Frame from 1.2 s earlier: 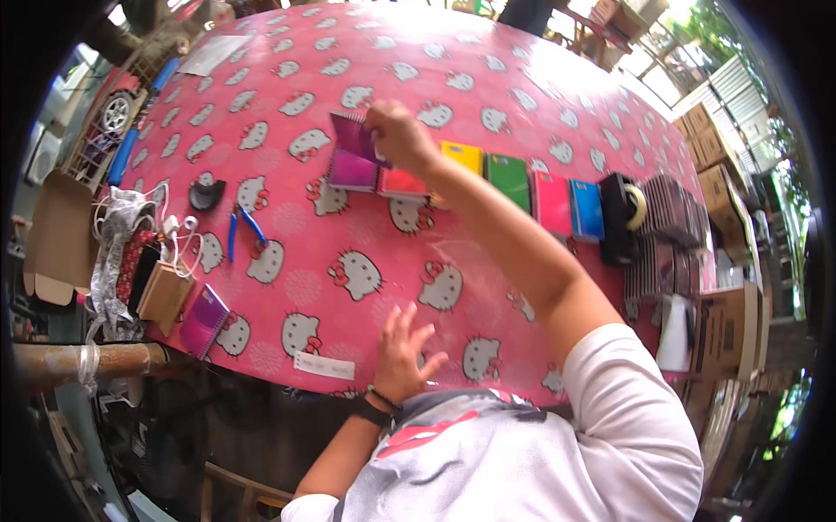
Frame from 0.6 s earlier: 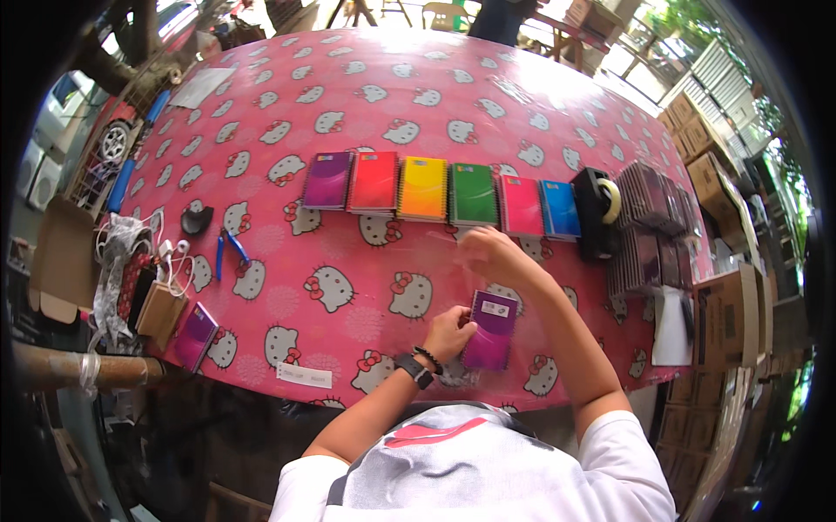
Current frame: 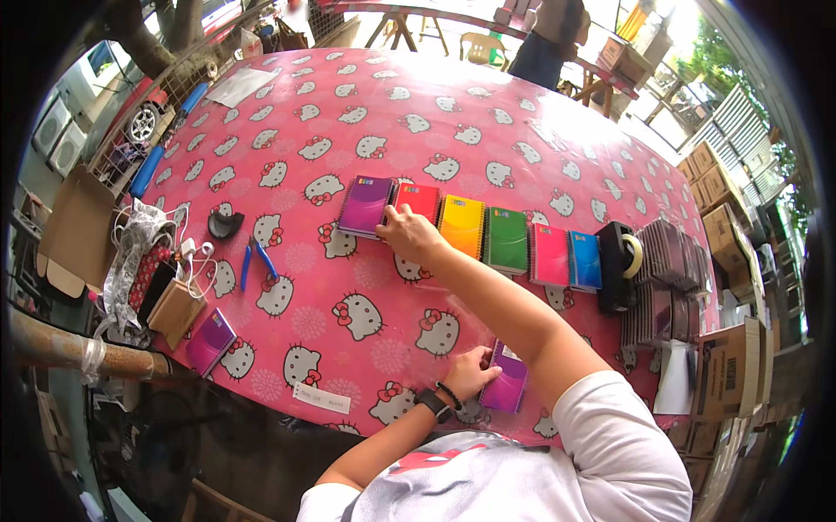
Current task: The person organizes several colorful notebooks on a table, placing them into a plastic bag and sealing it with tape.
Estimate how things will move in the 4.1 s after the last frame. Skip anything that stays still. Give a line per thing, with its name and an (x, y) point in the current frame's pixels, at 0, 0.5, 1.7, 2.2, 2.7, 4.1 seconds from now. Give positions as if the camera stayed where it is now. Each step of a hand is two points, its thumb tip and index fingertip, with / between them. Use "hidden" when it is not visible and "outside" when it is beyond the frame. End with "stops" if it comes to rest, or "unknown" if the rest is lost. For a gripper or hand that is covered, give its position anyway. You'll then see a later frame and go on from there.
red spiral notebook: (418, 204) (545, 332) (512, 377) (509, 368) hidden hidden
yellow spiral notebook: (460, 224) (460, 224) (474, 224) (488, 241) (522, 370) (525, 373)
left hand: (498, 369)/(492, 353) (490, 351)/(487, 352) (500, 366)/(489, 351) (494, 363)/(484, 349) (497, 363)/(484, 344) (499, 358)/(487, 343)
right hand: (393, 239)/(379, 226) (547, 299)/(539, 292) (438, 246)/(431, 233) (509, 231)/(501, 224) (496, 311)/(495, 293) (500, 247)/(497, 232)

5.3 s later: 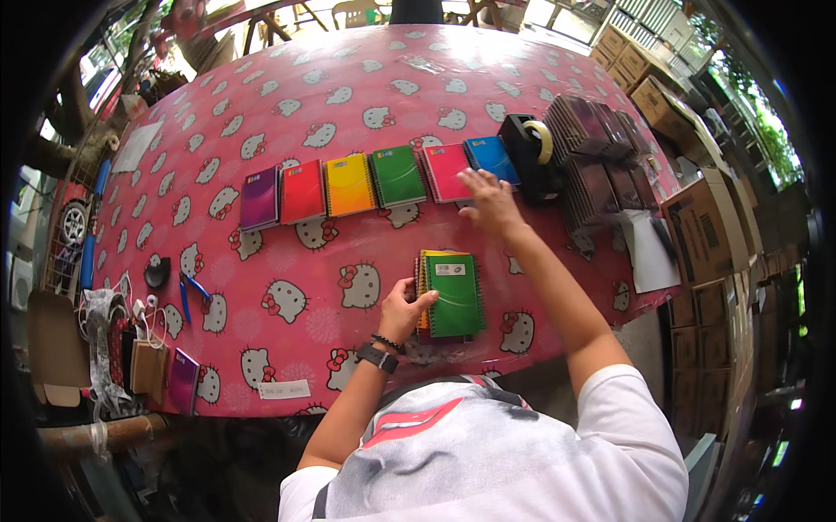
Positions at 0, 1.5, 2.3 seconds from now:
pink spiral notebook: (448, 171) (456, 270) (484, 279)
blue spiral notebook: (492, 159) (444, 301) (471, 310)
left hand: (432, 293)/(416, 279) (403, 270)/(425, 278) (451, 326)/(426, 268)
right hand: (466, 197)/(461, 178) (473, 302)/(491, 308) (463, 320)/(468, 270)

